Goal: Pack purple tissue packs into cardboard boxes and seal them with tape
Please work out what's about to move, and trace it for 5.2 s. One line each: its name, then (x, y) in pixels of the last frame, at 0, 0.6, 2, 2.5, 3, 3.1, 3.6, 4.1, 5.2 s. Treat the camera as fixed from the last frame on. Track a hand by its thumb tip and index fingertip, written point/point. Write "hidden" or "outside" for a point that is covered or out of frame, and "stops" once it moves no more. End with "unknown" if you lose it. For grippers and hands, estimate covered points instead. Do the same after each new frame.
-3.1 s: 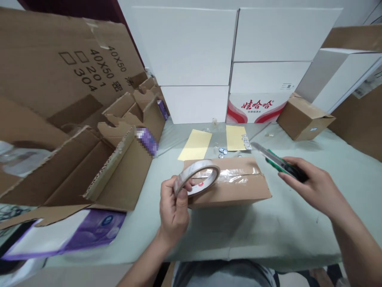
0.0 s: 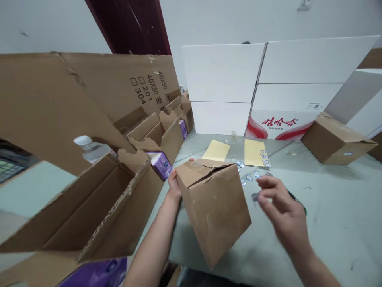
small brown cardboard box: (214, 207) (213, 215) hidden hidden (340, 147) stops
small brown cardboard box: (90, 215) (90, 215) (90, 215) (90, 215) (90, 215) (90, 215) (125, 173) (234, 245) (232, 222)
purple tissue pack: (95, 273) (95, 273) (95, 273) (96, 222) (202, 232) (224, 227) (295, 242) outside hidden
small blue-and-white label sticker: (255, 196) (228, 221) hidden hidden hidden hidden (351, 161) stops
right hand: (259, 193)/(257, 199) (227, 210)/(243, 178) unknown

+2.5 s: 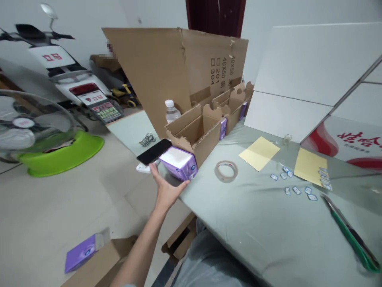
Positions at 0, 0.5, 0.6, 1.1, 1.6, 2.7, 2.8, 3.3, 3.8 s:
small brown cardboard box: (194, 134) (194, 134) (194, 134) (194, 137) (287, 251) (287, 225) (291, 225) (265, 205) (279, 207)
purple tissue pack: (178, 163) (251, 214) (267, 221) outside hidden hidden hidden hidden hidden
left hand: (190, 180)/(152, 162) (252, 254)/(241, 191) (249, 230)/(231, 175) (187, 153)/(189, 154) (239, 236)/(244, 237) (248, 195)/(242, 179) (249, 192)/(246, 175) (243, 208)/(244, 185) (242, 203)/(244, 183)

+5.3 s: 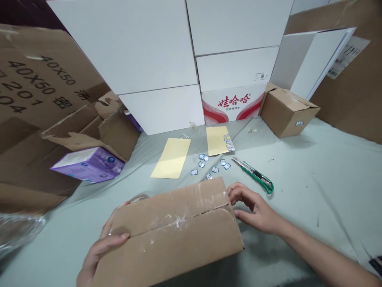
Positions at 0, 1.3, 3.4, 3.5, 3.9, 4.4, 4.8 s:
clear tape roll: (139, 200) (139, 200) (137, 197) (151, 186) (192, 180) (193, 185) (193, 192)
small brown cardboard box: (173, 233) (169, 229) hidden (187, 229) (168, 258) stops
left hand: (129, 283)/(125, 240) (126, 284)/(120, 242) (98, 229)/(111, 219) (96, 225)/(116, 209) (157, 228)/(182, 182) (126, 233)/(171, 196) (106, 242)/(161, 225)

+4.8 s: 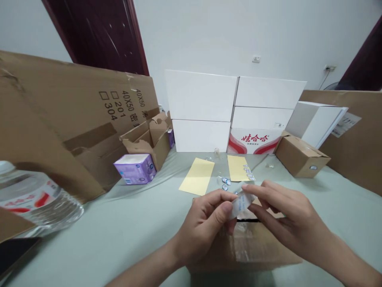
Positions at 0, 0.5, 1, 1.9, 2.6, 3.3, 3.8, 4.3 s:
clear tape roll: (240, 203) (238, 206) (238, 207) (247, 208) (246, 209) (229, 192) (247, 190) (229, 181)
left hand: (237, 205)/(244, 211) (237, 222)/(246, 210) (236, 227)/(253, 213) (232, 216)/(231, 216) (233, 219)/(235, 226) (235, 216)/(244, 205) (238, 210)/(230, 225) (212, 181)/(220, 185)
right hand: (254, 204)/(243, 193) (253, 220)/(249, 199) (257, 211)/(249, 206) (268, 201)/(254, 188) (259, 198)/(250, 194) (251, 208)/(246, 209) (270, 180)/(270, 186) (261, 201)/(259, 208)

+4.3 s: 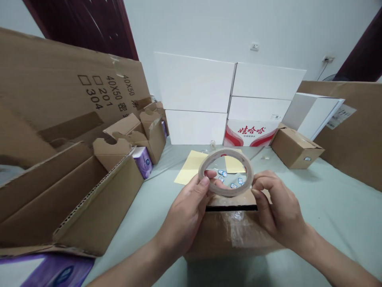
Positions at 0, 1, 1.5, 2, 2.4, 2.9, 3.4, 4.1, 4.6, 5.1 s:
clear tape roll: (226, 172) (219, 186) (219, 188) (218, 180) (222, 181) (222, 181) (220, 180) (181, 183) (182, 188) (182, 188)
green utility knife: (250, 182) (250, 182) (250, 182) (250, 182) (250, 182) (285, 179) (251, 186) hidden hidden (283, 205)
small brown cardboard box: (234, 227) (225, 216) (220, 220) (224, 224) (233, 219) (233, 219) (233, 219) (233, 219) (233, 223) (212, 232)
left hand: (207, 172)/(216, 176) (216, 174)/(217, 173) (217, 175)/(216, 173) (212, 169)/(214, 172) (212, 173)/(215, 177) (211, 173)/(214, 177) (208, 170)/(213, 178) (188, 172)/(182, 180) (191, 170)/(190, 162) (193, 270)/(227, 193)
right hand: (258, 191)/(256, 199) (254, 215)/(246, 221) (247, 235)/(234, 213) (243, 258)/(231, 214) (266, 188)/(264, 186) (282, 183)/(283, 178) (261, 182)/(250, 180) (267, 199)/(262, 190) (284, 252)/(272, 191) (253, 233)/(254, 183)

